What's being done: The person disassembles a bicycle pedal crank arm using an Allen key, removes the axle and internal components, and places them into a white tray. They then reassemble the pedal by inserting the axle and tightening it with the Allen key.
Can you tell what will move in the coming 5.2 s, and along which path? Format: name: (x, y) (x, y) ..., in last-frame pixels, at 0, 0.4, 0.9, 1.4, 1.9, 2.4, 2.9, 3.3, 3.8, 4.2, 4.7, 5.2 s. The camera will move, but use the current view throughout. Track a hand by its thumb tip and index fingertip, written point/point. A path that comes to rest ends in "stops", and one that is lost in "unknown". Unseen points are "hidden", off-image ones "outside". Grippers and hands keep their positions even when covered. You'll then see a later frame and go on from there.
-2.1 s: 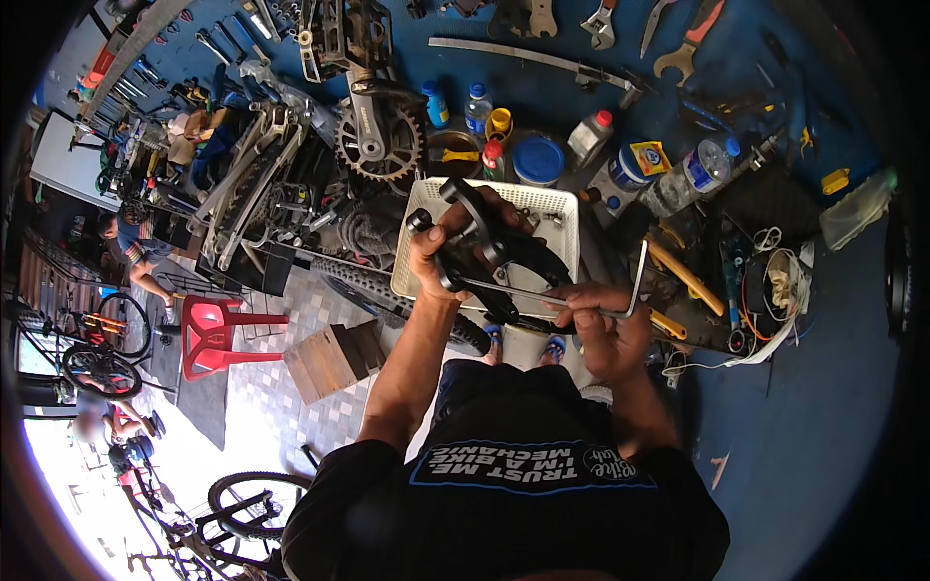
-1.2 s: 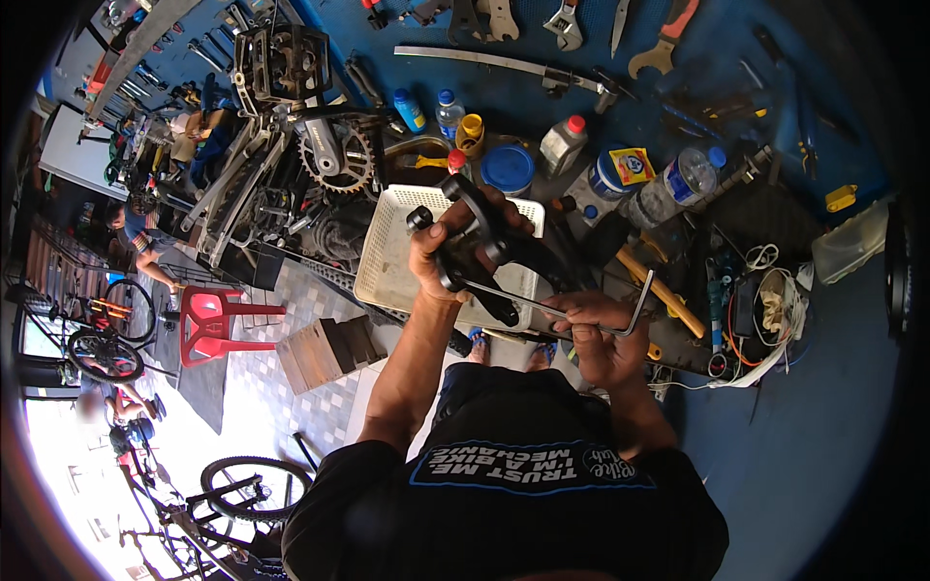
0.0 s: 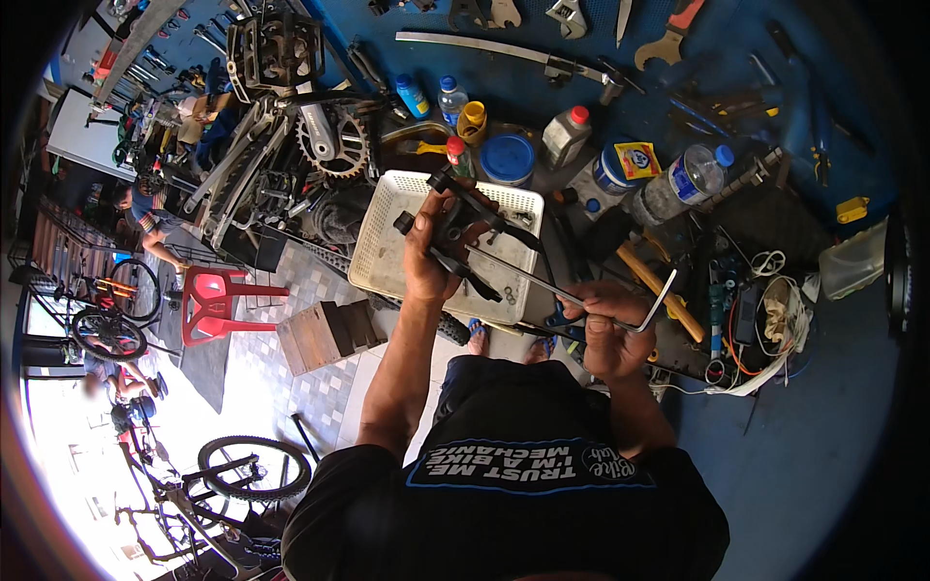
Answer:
black forked bicycle linkage arm: (459, 229) (455, 217) (460, 228) (465, 228) (443, 231) (429, 245) (464, 245) (464, 253) (449, 256) (462, 256) (459, 262) (489, 266)
long silver Allen key: (555, 289) (541, 274) (547, 262) (564, 254) (593, 267) hidden hidden hidden hidden hidden hidden hidden
left hand: (416, 218)/(464, 181) (425, 221)/(446, 186) (430, 194)/(451, 191) (418, 209)/(448, 186) (367, 202)/(426, 186) (340, 223)/(427, 192) (407, 212)/(453, 202) (421, 214)/(463, 211) (399, 223)/(459, 216) (420, 223)/(465, 224) (419, 225)/(466, 229) (443, 229)/(478, 233)
right hand: (587, 318)/(590, 301) (554, 290)/(557, 275) (555, 283)/(559, 268) (581, 262)/(577, 247) (621, 276)/(620, 263) (600, 267)/(608, 263) (617, 267)/(620, 261) (624, 277)/(624, 267) (634, 304)/(636, 291) (582, 347)/(587, 325) (637, 299)/(640, 291) (637, 280)/(639, 269)

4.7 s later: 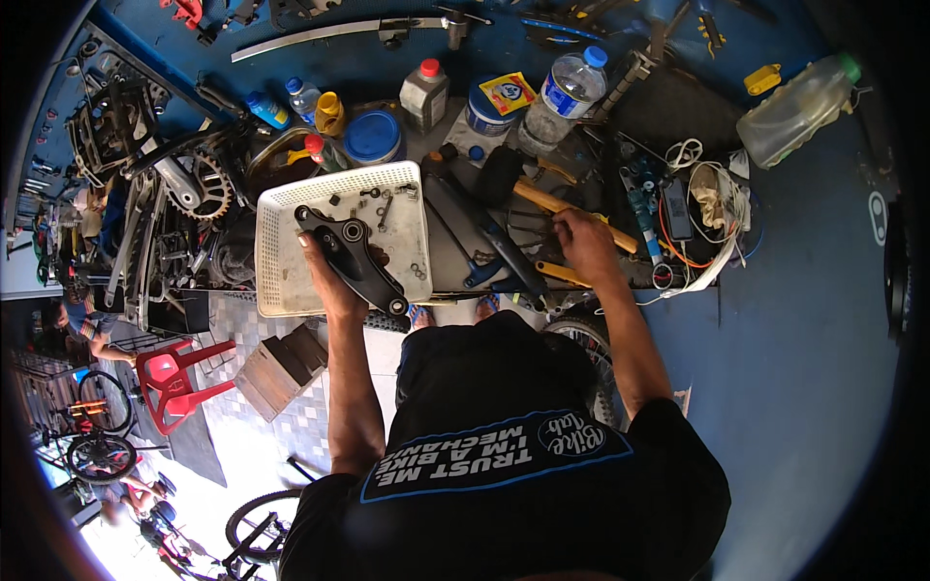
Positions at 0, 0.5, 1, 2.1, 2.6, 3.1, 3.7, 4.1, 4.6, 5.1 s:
black forked bicycle linkage arm: (352, 259) (385, 251) (383, 248) (382, 246) (384, 252) (381, 250) (380, 252) (374, 254) (354, 234) (356, 261)
long silver Allen key: hidden hidden (398, 182) (353, 176) (353, 167) (345, 184) (328, 186) (335, 197) (388, 161) (341, 188)
left hand: (298, 237)/(349, 222) (326, 231)/(366, 222) (321, 234)/(366, 221) (343, 231)/(350, 219) (335, 229)/(381, 214) (346, 232)/(359, 207) (336, 237)/(373, 219) (347, 234)/(350, 214) (385, 236)/(331, 220) (330, 242)/(333, 220)
right hand: (555, 231)/(556, 222) (546, 213)/(545, 202) (389, 194)/(386, 173) (335, 190)/(342, 171) (335, 171)/(355, 147) (330, 170)/(324, 87) (361, 114)/(312, 134) (325, 167)/(313, 165) (457, 66)/(402, 73) (386, 160)/(356, 184)

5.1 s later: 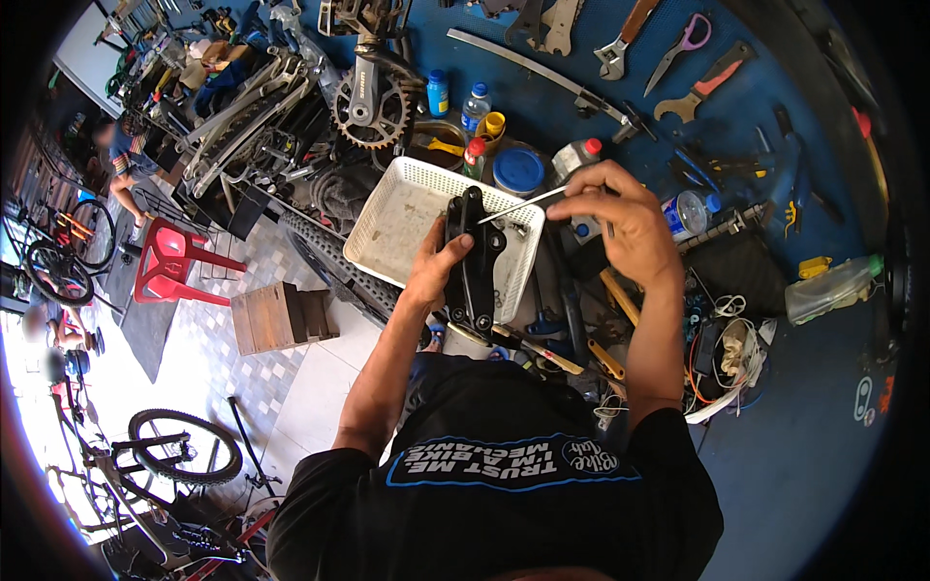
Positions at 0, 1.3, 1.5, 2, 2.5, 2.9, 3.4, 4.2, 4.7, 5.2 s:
black forked bicycle linkage arm: (472, 260) (484, 225) (492, 224) (497, 219) (498, 229) (476, 234) (492, 212) (487, 250) (493, 258) (493, 264)
long silver Allen key: (541, 198) (569, 180) (559, 188) (545, 190) (528, 193) (512, 196) (531, 176) (593, 224) (536, 196) (536, 189)
left hand: (468, 231)/(465, 216) (495, 240)/(469, 209) (507, 241)/(476, 203) (522, 244)/(480, 194) (500, 244)/(484, 201) (465, 259)/(455, 215) (467, 229)/(442, 190) (450, 198)/(487, 211) (460, 197)/(495, 217) (460, 203)/(493, 210)
right hand: (585, 200)/(556, 202) (592, 170)/(581, 160) (581, 185)/(572, 179) (538, 193)/(517, 195) (520, 225)/(501, 208) (493, 250)/(492, 211) (492, 247)/(515, 192) (608, 208)/(613, 183) (532, 201)/(531, 176) (519, 210)/(527, 165)

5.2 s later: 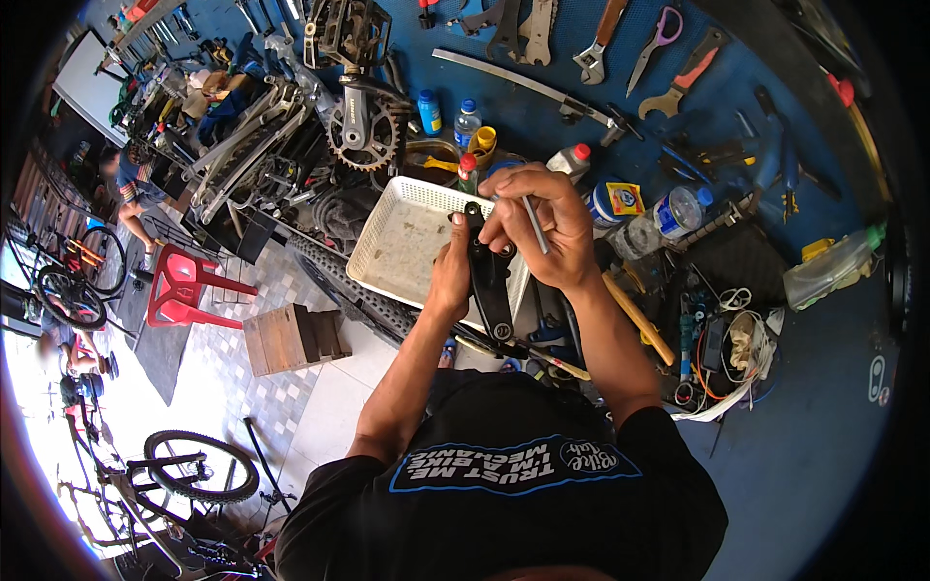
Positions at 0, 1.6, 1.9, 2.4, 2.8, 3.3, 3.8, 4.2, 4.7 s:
black forked bicycle linkage arm: (488, 275) (471, 280) (473, 276) (474, 277) (482, 281) (470, 273) stops
long silver Allen key: (511, 198) (488, 211) (486, 187) (485, 209) (498, 198) (478, 199) (491, 204) (470, 203) (483, 210)
left hand: (452, 217)/(486, 222) (443, 228)/(473, 254) (444, 223)/(476, 246) (446, 225)/(477, 252) (456, 228)/(483, 254) (443, 222)/(471, 251) (442, 220)/(472, 252) (435, 218)/(466, 239) (435, 222)/(467, 243)
right hand: (498, 219)/(500, 176) (500, 208)/(485, 205) (524, 182)/(498, 179) (496, 198)/(489, 206) (536, 157)/(510, 155) (504, 201)/(484, 205) (513, 136)/(478, 139) (491, 190)/(468, 184) (499, 148)/(469, 154)

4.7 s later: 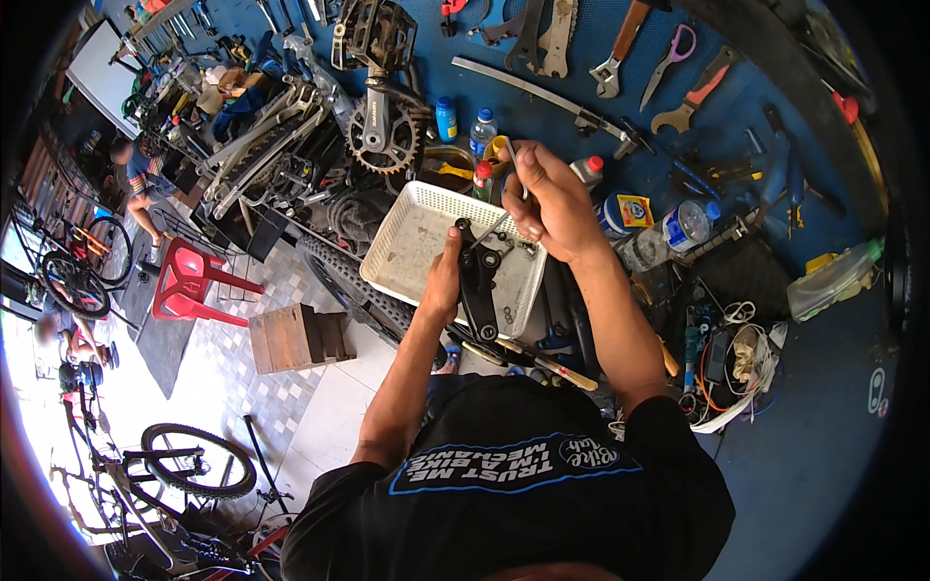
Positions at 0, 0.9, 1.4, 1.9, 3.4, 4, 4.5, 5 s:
black forked bicycle linkage arm: (478, 277) (478, 278) (471, 267) (459, 265) (456, 284) stops
long silver Allen key: (503, 216) (499, 212) (527, 169) (563, 208) (537, 214) (531, 206) stops
left hand: (451, 227)/(481, 249) (452, 228)/(486, 252) (427, 228)/(466, 229) (406, 241)/(469, 221) (417, 251)/(470, 236) (421, 244)/(479, 247) stops
right hand: (521, 157)/(491, 161) (509, 178)/(490, 177) (570, 144)/(555, 125) (622, 183)/(616, 164) (597, 181)/(561, 173) (532, 207)/(527, 193) (539, 199)/(531, 191) (554, 193)/(535, 178)

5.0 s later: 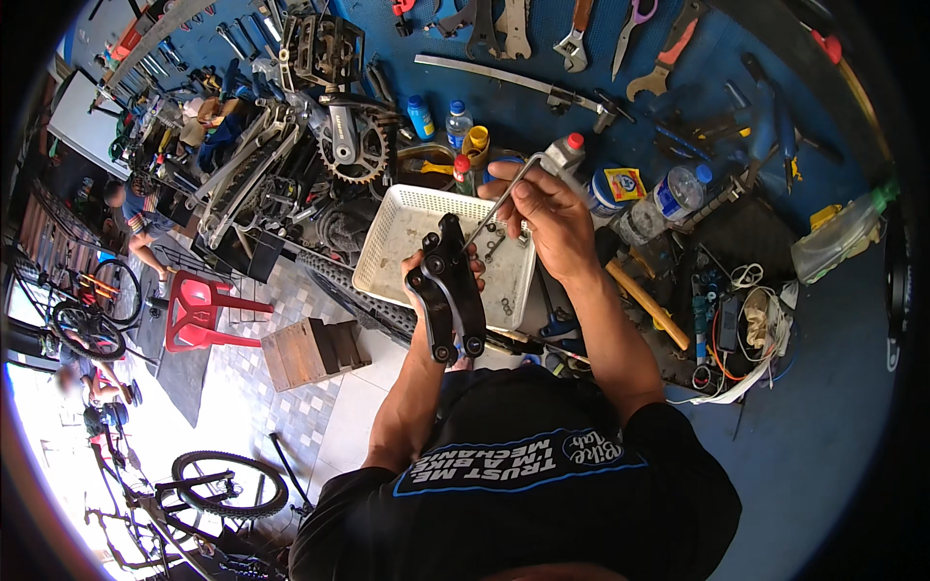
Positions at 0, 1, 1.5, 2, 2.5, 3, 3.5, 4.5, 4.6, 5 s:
black forked bicycle linkage arm: (450, 288) (470, 246) (468, 243) (464, 254) (463, 255) (489, 261) stops
long silver Allen key: (503, 196) hidden hidden hidden hidden (499, 186) (485, 183) (496, 198) (488, 179) (498, 200)
left hand: (412, 252)/(463, 244) (452, 227)/(445, 208) (442, 234)/(427, 207) (414, 220)/(444, 208) (434, 209)/(468, 215) (470, 204)/(491, 212) (466, 207)/(486, 225) (470, 211)/(481, 227) (471, 211)/(484, 226) (472, 214)/(490, 237)
right hand: (522, 180)/(502, 168) (480, 255)/(489, 202) (477, 252)/(485, 203) (471, 251)/(464, 219) (512, 215)/(514, 205) (496, 196)/(490, 185) (477, 197)/(474, 190) (494, 196)/(477, 176) (492, 194)/(479, 180) (522, 140)/(497, 155)

